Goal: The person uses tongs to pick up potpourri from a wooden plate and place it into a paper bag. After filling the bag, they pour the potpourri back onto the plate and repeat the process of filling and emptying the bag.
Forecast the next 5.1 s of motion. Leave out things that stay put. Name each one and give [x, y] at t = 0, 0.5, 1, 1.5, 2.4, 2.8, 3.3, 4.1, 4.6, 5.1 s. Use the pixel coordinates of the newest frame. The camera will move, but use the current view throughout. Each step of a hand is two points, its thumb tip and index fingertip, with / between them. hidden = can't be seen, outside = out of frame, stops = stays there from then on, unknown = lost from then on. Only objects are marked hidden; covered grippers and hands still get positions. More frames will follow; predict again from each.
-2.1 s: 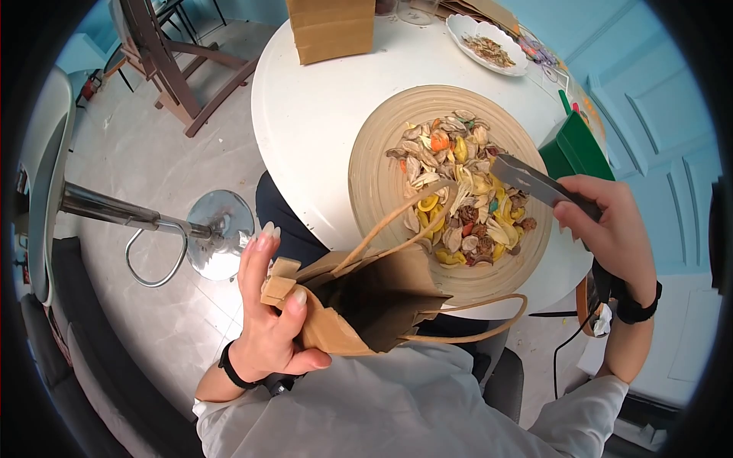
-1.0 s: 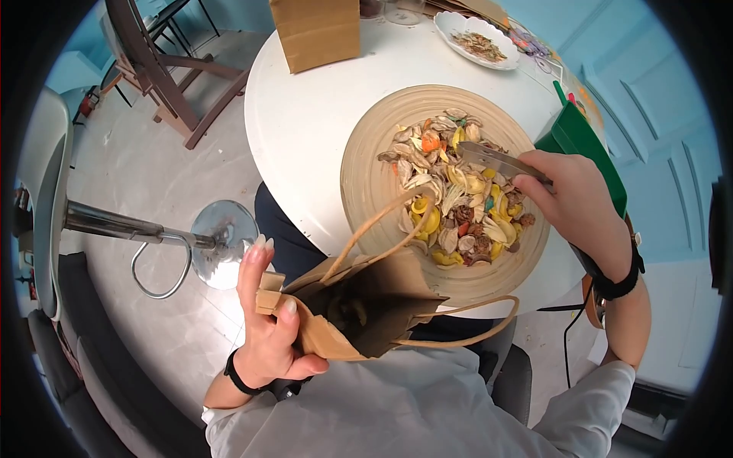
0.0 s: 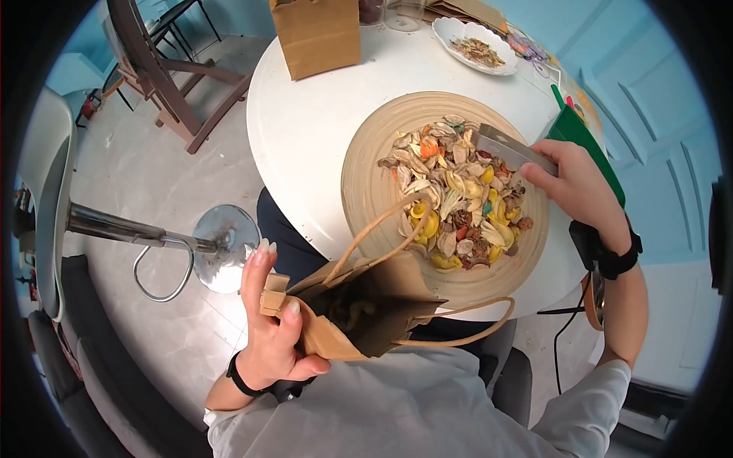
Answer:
metal tongs: [518, 153] [536, 173] [512, 203] [505, 207] [516, 185] [492, 206] [490, 204] [531, 189] [512, 185] [522, 188]
right hand: [527, 168]/[537, 167] [548, 197]/[548, 189] [532, 235]/[527, 201] [526, 223]/[524, 202] [528, 211]/[533, 191] [505, 223]/[514, 215] [505, 217]/[514, 213] [544, 209]/[550, 196] [529, 206]/[535, 188] [537, 207]/[542, 196]

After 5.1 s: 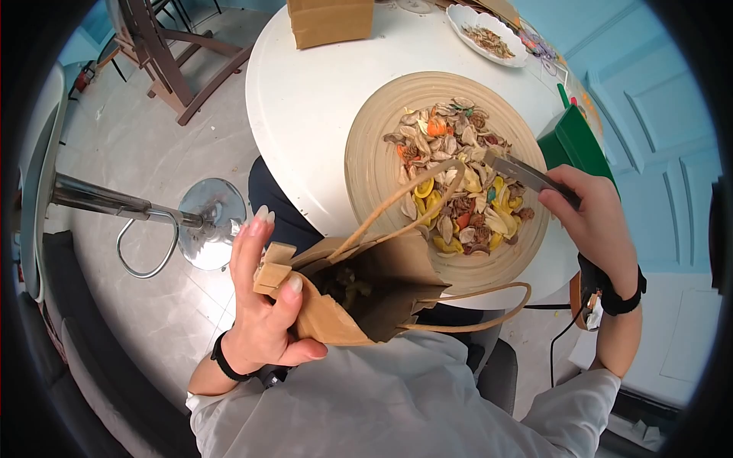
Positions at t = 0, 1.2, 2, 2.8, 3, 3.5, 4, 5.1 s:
metal tongs: [531, 177] [498, 192] [505, 189] [475, 275] [494, 262] [543, 187] [524, 189] [522, 221]
cream potpourri petal: hidden hidden [463, 163] [405, 267] hidden hidden hidden hidden
yellow potpourri petal: hidden hidden hidden hidden hidden [492, 161] [492, 161] [463, 213]
right hand: [545, 197]/[549, 188] [513, 221]/[522, 199] [521, 211]/[531, 203] [512, 288]/[505, 253] [527, 280]/[517, 228] [558, 196]/[556, 202] [538, 203]/[544, 201] [549, 229]/[545, 223]

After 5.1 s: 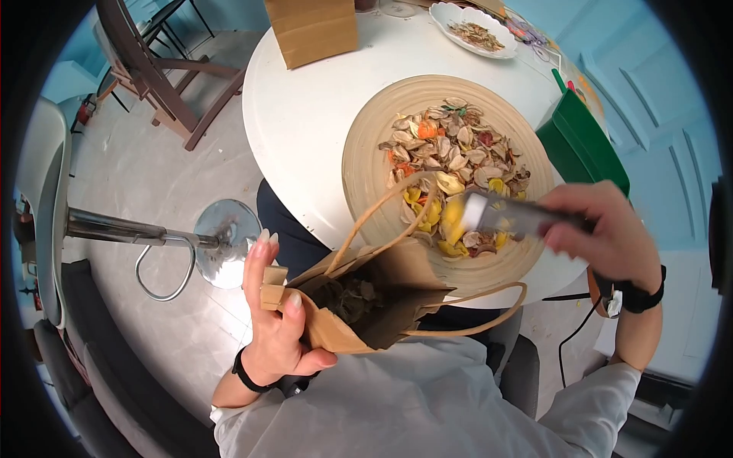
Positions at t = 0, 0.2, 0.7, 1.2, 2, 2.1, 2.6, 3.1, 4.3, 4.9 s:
metal tongs: [521, 218] [528, 193] [518, 194] [527, 196] [537, 168] [536, 178] [518, 179] [544, 174] [539, 38] [545, 140]
yellow potpourri petal: [454, 218] [377, 295] [375, 294] [375, 294] [376, 293] [377, 293] [378, 293] [377, 294] hidden [381, 296]
right hand: [549, 223]/[546, 217] [545, 218]/[543, 200] [533, 214]/[545, 204] [541, 211]/[548, 207] [555, 194]/[560, 165] [551, 199]/[556, 172] [539, 196]/[544, 184] [560, 191]/[560, 183] [552, 54]/[557, 71] [561, 145]/[574, 170]

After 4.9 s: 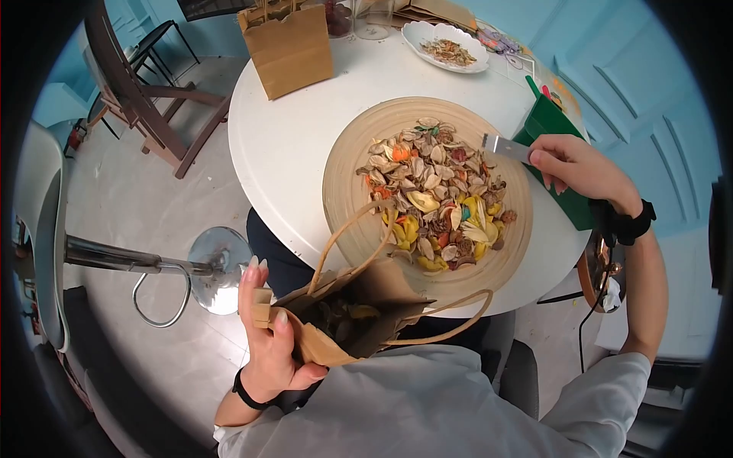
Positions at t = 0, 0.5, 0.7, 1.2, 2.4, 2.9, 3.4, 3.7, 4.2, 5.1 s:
metal tongs: [515, 150] [484, 180] [477, 182] [475, 185] [509, 137] [492, 135] [504, 78] [482, 34] [515, 70] [523, 216]
left hand: [330, 377]/[284, 309] [323, 379]/[272, 313] [324, 379]/[271, 314] [326, 379]/[280, 311] stops
right hand: [531, 153]/[546, 175] [495, 183]/[515, 184] [484, 192]/[507, 188] [486, 194]/[501, 191] [521, 160]/[523, 134] [511, 139]/[509, 124] [517, 85]/[523, 81] [492, 46]/[504, 44] [528, 83]/[536, 98] [532, 220]/[552, 220]

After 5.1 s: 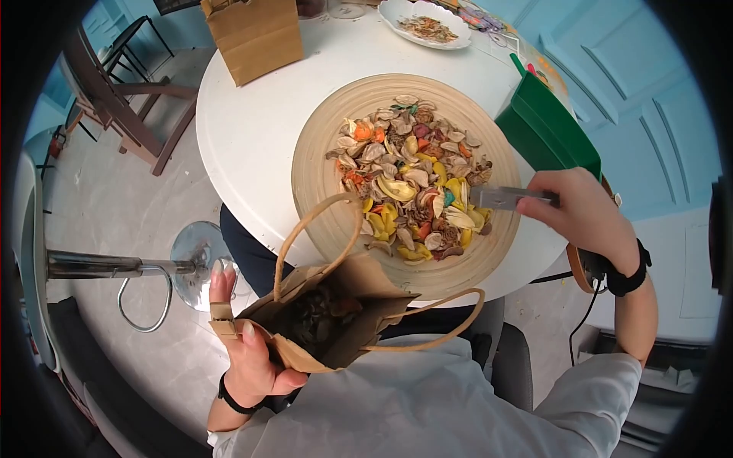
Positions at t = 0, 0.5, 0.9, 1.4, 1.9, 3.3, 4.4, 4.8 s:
metal tongs: [512, 199] [515, 195] [499, 188] [486, 192] [481, 209] [481, 210] [488, 193] [502, 173]
curved yellow potpourri petal: [455, 190] [455, 190] [455, 190] [448, 187] [416, 209] [305, 326] hidden hidden
right hand: [523, 204]/[543, 204] [526, 192]/[547, 218] [510, 185]/[545, 205] [496, 195]/[519, 210] [499, 213]/[519, 216] [495, 211]/[519, 230] [505, 191]/[529, 194] [515, 169]/[547, 191]

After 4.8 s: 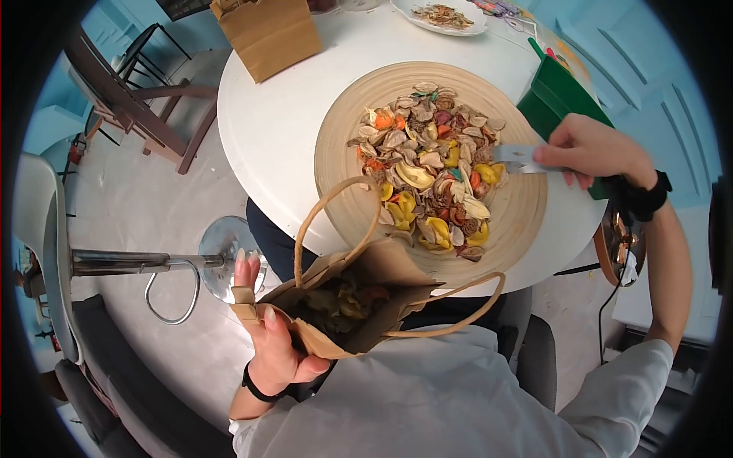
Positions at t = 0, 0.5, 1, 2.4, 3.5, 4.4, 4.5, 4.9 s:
open brown paper bag: [341, 300] [341, 299] [339, 299] [335, 301] hidden [320, 321] [313, 324] [258, 370]
metal tongs: [525, 158] [488, 165] [500, 149] [483, 190] [420, 262] [346, 197] [320, 204] [209, 292]
ribbed cream potpourri pod: [475, 208] [475, 208] [475, 208] [475, 208] [375, 258] [346, 301] [337, 301] [269, 334]
right hand: [538, 154]/[571, 177] [502, 163]/[533, 183] [513, 147]/[545, 170] [493, 193]/[525, 209] [455, 278]/[479, 242] [365, 264]/[376, 233] [346, 258]/[350, 230] [263, 320]/[246, 301]

